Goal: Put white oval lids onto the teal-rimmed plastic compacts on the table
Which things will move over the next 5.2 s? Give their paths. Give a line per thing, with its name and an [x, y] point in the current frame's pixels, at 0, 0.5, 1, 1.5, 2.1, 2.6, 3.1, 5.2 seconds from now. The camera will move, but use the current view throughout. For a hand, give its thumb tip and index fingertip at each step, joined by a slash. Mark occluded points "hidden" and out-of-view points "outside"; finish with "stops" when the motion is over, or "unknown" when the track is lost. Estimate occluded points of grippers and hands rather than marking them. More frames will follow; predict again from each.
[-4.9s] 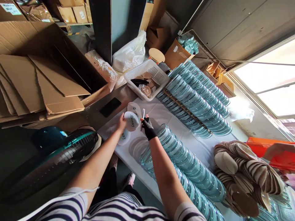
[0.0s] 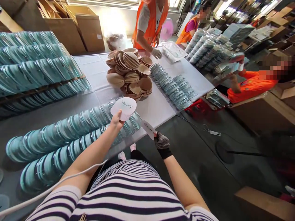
stack of white oval lids: [124, 108] [129, 109] [130, 109] [130, 110] [125, 111] [125, 110] [125, 111] [109, 118]
white oval printed lid: [149, 130] [140, 122] hidden hidden hidden hidden hidden hidden
white oval printed lid: hidden hidden hidden hidden [145, 128] [137, 130] hidden hidden
left hand: [122, 110]/[121, 107] [128, 110]/[126, 107] [128, 110]/[126, 108] [129, 111]/[127, 109] [124, 112]/[123, 109] [124, 111]/[123, 109] [124, 112]/[122, 110] [108, 119]/[107, 117]
right hand: [155, 133]/[155, 133] [142, 124]/[144, 124] [140, 126]/[139, 124] [142, 111]/[142, 108] [149, 130]/[149, 131] [142, 132]/[143, 134] [134, 129]/[135, 129] [129, 133]/[131, 132]

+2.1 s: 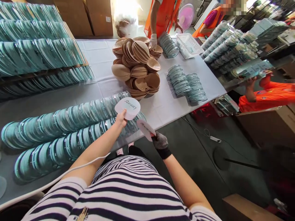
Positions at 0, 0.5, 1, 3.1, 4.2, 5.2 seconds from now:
stack of white oval lids: [128, 108] [128, 107] [127, 108] [110, 113] [105, 118] [100, 115]
white oval printed lid: [146, 129] [138, 130] hidden hidden hidden hidden
white oval printed lid: hidden hidden hidden hidden [112, 115] [115, 133]
left hand: [126, 109]/[125, 106] [127, 108]/[125, 106] [126, 109]/[125, 106] [108, 114]/[108, 112] [107, 119]/[106, 117] [98, 117]/[99, 113]
right hand: [150, 132]/[150, 132] [142, 133]/[143, 134] [135, 128]/[136, 128] [128, 132]/[131, 131] [116, 119]/[117, 112] [116, 141]/[121, 138]

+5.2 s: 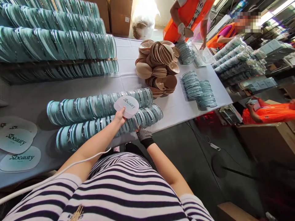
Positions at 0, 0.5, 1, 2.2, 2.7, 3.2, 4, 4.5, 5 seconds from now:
stack of white oval lids: [126, 106] [127, 107] [127, 106] [115, 114] [115, 110] [116, 111] [117, 110] [111, 110] [108, 110]
white oval printed lid: hidden hidden hidden [121, 110] [136, 137] [131, 126] hidden hidden hidden
white oval printed lid: hidden hidden hidden hidden hidden hidden hidden [131, 113] [122, 129]
left hand: [125, 107]/[124, 105] [125, 108]/[124, 105] [125, 108]/[124, 106] [118, 114]/[116, 112] [114, 111]/[114, 107] [114, 111]/[113, 108] [116, 112]/[115, 109] [111, 111]/[110, 109] [107, 110]/[106, 108]
right hand: [138, 132]/[140, 130] [137, 125]/[137, 125] unknown

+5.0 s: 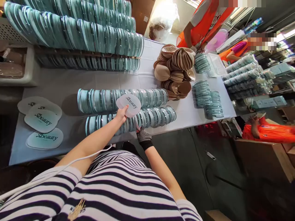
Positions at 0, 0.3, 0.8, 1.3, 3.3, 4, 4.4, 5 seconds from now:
stack of white oval lids: [129, 105] [129, 106] [130, 106] [130, 114] [119, 111] [111, 107] stops
left hand: [128, 106]/[127, 103] [128, 106]/[127, 103] [130, 106]/[128, 103] [132, 111]/[130, 110] [121, 109]/[118, 107] [111, 107]/[110, 105] stops
right hand: [138, 132]/[140, 131] [138, 129]/[138, 129] [141, 119]/[140, 118] [142, 119]/[141, 116] unknown

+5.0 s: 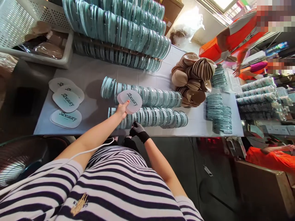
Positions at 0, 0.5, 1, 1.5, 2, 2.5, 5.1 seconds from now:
stack of white oval lids: [130, 101] [130, 101] [128, 111] [117, 98] [117, 101] [118, 101] hidden
white oval printed lid: hidden hidden [135, 110] [135, 133] [128, 123] hidden hidden
left hand: [130, 100]/[128, 99] [131, 101]/[129, 99] [133, 111]/[131, 108] [118, 98]/[115, 96] [117, 100]/[116, 98] [118, 100]/[117, 99] [116, 113]/[111, 106]
right hand: [134, 125]/[133, 127] [134, 121]/[131, 124] [139, 118]/[140, 110] [139, 137]/[139, 133] [129, 128]/[130, 128] [124, 126]/[122, 125] unknown

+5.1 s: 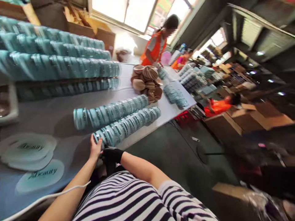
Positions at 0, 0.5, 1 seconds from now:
row of teal-rimmed compacts: [128, 127] [127, 126] [120, 132]

